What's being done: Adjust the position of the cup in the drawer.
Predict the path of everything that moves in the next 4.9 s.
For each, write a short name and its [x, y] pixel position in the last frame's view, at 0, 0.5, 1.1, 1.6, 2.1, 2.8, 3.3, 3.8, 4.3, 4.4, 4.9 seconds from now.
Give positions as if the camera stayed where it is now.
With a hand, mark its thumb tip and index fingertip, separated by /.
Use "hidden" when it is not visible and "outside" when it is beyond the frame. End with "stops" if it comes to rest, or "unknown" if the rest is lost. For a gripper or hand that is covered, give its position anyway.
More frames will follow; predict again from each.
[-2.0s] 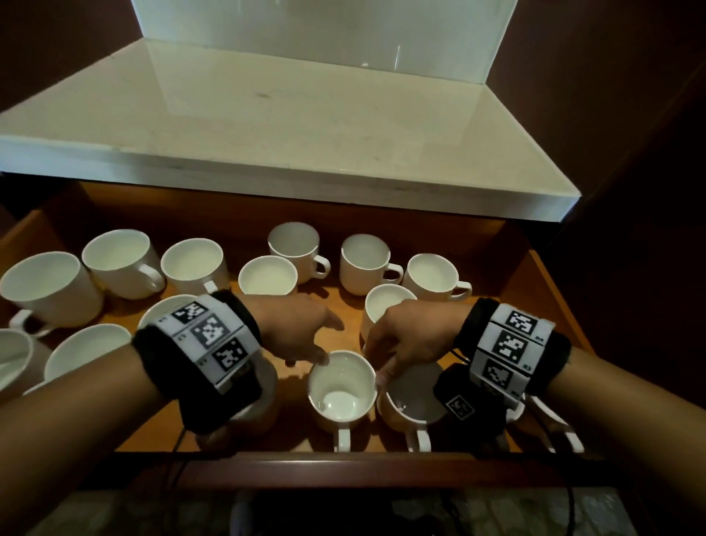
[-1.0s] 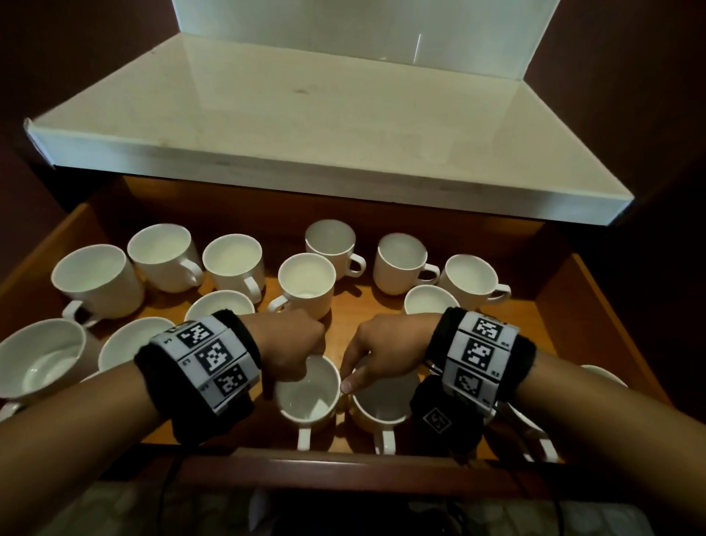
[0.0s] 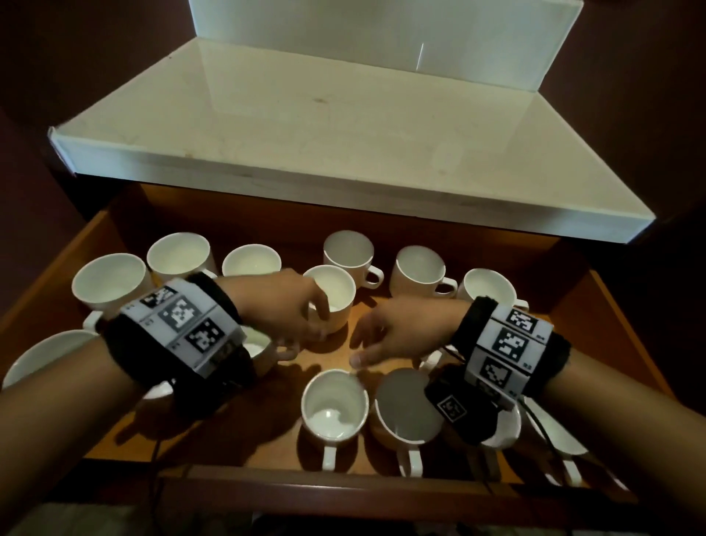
large white cup: [46, 359] [46, 359] [46, 359] [46, 359] [46, 359] hidden hidden hidden hidden hidden [35, 379]
large white cup: [164, 366] [164, 366] hidden hidden hidden [160, 384] [162, 400] [160, 398] [162, 399] [167, 397] [168, 399]
large white cup: [254, 348] [228, 340] [229, 398] [237, 410] [239, 409] [205, 411] stops
left hand: [327, 332]/[331, 317] [233, 309]/[263, 308] [266, 357]/[265, 356] [277, 361]/[280, 359] [273, 369]/[273, 359] [187, 342]/[218, 333] [188, 357]/[180, 361] [183, 359]/[184, 358] [182, 363]/[185, 360] [183, 359]/[186, 353] [79, 338]/[95, 323]
right hand: [348, 360]/[348, 348] [281, 362]/[294, 362] [286, 389]/[294, 385] [285, 398]/[295, 394] [285, 395]/[294, 378] [207, 384]/[221, 367] [201, 384]/[222, 377] [197, 385]/[217, 382] [190, 372]/[215, 363] [181, 356]/[207, 345] [87, 356]/[127, 341]

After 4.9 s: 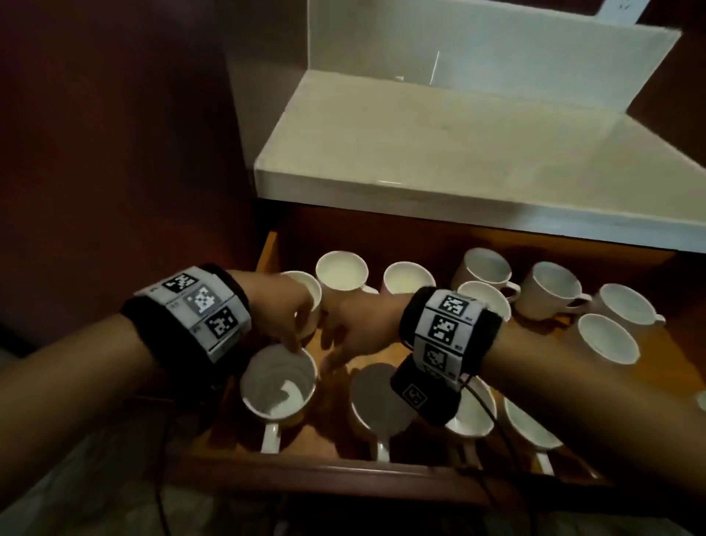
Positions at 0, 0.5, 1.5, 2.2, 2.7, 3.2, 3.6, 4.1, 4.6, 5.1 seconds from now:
large white cup: [278, 387] [282, 388] [286, 390] [283, 389] [282, 388] [283, 389] [283, 389] [284, 403] stops
large white cup: [384, 403] [384, 403] [377, 408] [375, 407] [373, 406] [373, 407] [373, 407] [370, 403] [368, 405] [359, 402]
left hand: [298, 349]/[297, 335] [309, 333]/[311, 329] [310, 339]/[313, 331] [305, 334]/[307, 329] [307, 332]/[324, 322] [306, 336]/[310, 329] [311, 336]/[324, 327] [410, 363]/[408, 350] [386, 358]/[405, 369] [380, 354]/[387, 363]
right hand: [317, 365]/[328, 352] [333, 398]/[329, 385] [353, 380]/[335, 374] [351, 383]/[335, 372] [351, 379]/[331, 374] [347, 383]/[334, 371] [351, 382]/[325, 369] [444, 392]/[427, 366] [440, 376]/[425, 368] [435, 374]/[422, 366]

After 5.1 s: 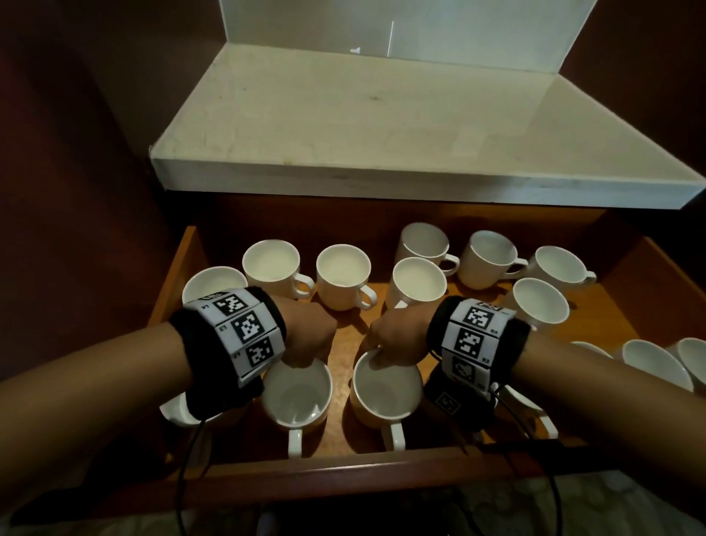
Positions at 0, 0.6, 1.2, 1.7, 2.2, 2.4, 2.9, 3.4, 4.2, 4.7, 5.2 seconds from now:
large white cup: [297, 396] [295, 395] [282, 410] stops
large white cup: [386, 390] [382, 388] [382, 389] [379, 391] [376, 390] [378, 390] [371, 400] stops
left hand: [309, 345]/[322, 352] [303, 350]/[323, 353] [406, 357]/[406, 343] [396, 352]/[410, 362] [397, 352]/[412, 362] [400, 347]/[419, 359] [481, 358]/[487, 359] [463, 344]/[476, 361] [468, 348]/[485, 350] [574, 338]/[549, 331] [528, 294]/[512, 287]
right hand: [367, 358]/[359, 350] [365, 363]/[351, 350] [454, 371]/[432, 356] [444, 362]/[430, 357] [442, 362]/[430, 358] [445, 368]/[425, 356] [518, 364]/[487, 345] [514, 348]/[489, 344] [542, 336]/[513, 325] [615, 361]/[587, 341] [546, 299]/[542, 292]

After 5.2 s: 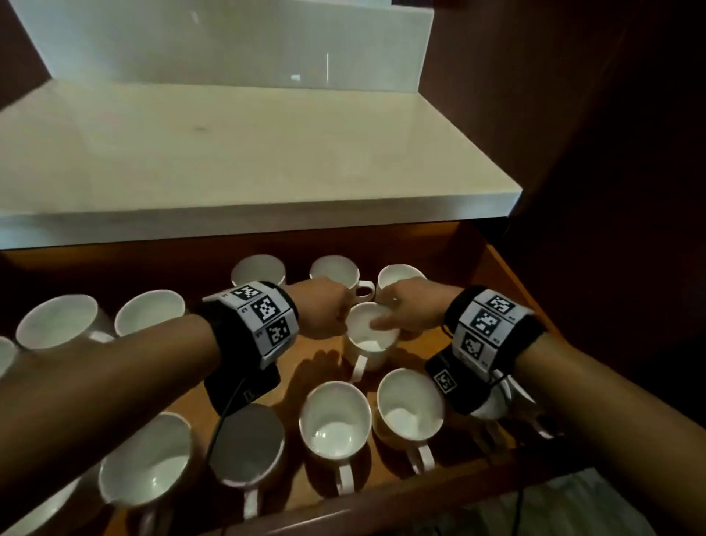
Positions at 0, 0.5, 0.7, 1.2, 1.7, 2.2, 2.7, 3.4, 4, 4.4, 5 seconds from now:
white cup: [371, 334] [365, 332] [372, 328] [423, 324] [469, 316] [474, 320] [480, 319] [493, 316] stops
white cup: [400, 279] [400, 279] [400, 279] [434, 277] [470, 270] stops
left hand: [349, 323]/[341, 316] [350, 318]/[346, 313] [352, 304]/[356, 307] [404, 302]/[401, 304] [440, 298]/[442, 310] [459, 369]/[443, 364] [463, 344]/[445, 336] [466, 299]/[459, 300] [466, 300]/[463, 302] [465, 299]/[457, 300] [480, 301]/[463, 292]
right hand: [371, 325]/[379, 315] [382, 324]/[377, 314] [403, 319]/[394, 315] [462, 295]/[440, 275] [488, 307]/[450, 268] [495, 308]/[453, 269] [500, 300]/[454, 270] [504, 307]/[499, 296] [501, 301]/[493, 294] [504, 306]/[492, 291] [498, 305]/[482, 277]

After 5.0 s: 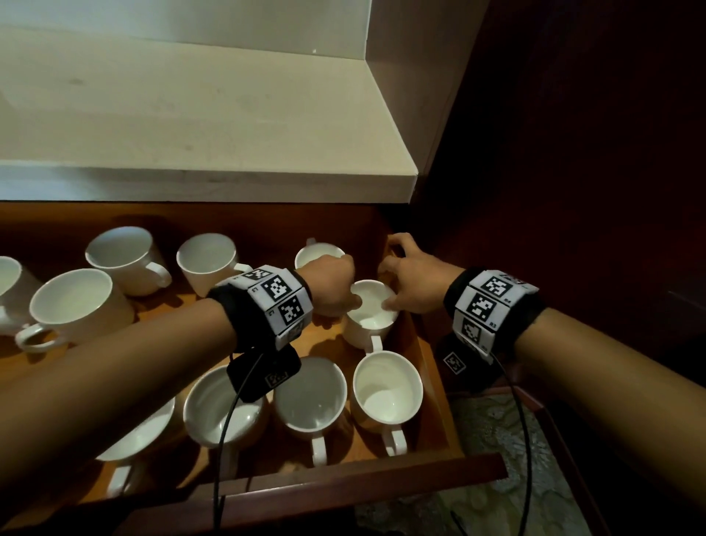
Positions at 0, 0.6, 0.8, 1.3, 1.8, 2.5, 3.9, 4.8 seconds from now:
white cup: [318, 257] [314, 273] [301, 279] [285, 298] [298, 314] [299, 310] [297, 317] [257, 319]
left hand: [358, 297]/[347, 285] [297, 265]/[291, 260] [288, 262]/[283, 232] [271, 290]/[267, 295] [283, 293]/[280, 301] [305, 362]/[287, 359] [294, 304]/[277, 320] [307, 360]/[283, 365]
right hand: [381, 304]/[378, 270] [336, 262]/[341, 262] [327, 253]/[313, 250] [311, 289]/[307, 258] [322, 309]/[341, 301] [321, 304]/[342, 302] [328, 308]/[328, 297] [289, 303]/[264, 287]

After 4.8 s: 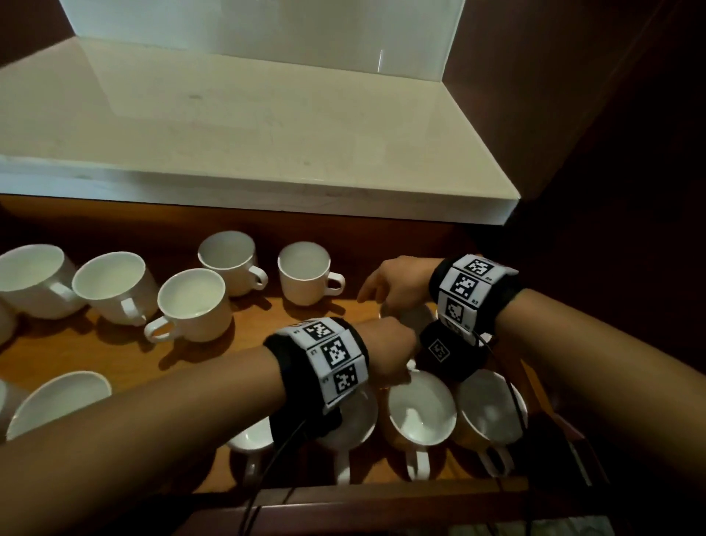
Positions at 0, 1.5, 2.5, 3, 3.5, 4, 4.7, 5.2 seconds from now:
white cup: [304, 273] [319, 295] [338, 323] [339, 328] [336, 336] stops
white cup: [195, 304] [195, 304] [195, 304] [195, 304] [195, 304] [189, 309] [262, 323] [266, 327]
left hand: [411, 372]/[388, 375] [302, 272]/[300, 277] [334, 292]/[335, 293] [334, 297]/[333, 302] [260, 272]/[249, 258] [211, 325]/[204, 258] [246, 301]/[243, 303] [245, 300]/[258, 305]
right hand: [387, 315]/[358, 297] [332, 293]/[338, 280] [347, 327]/[363, 319] [349, 335]/[367, 323] [293, 286]/[300, 251] [213, 318]/[231, 303] [287, 333]/[287, 311] [284, 330]/[290, 304]

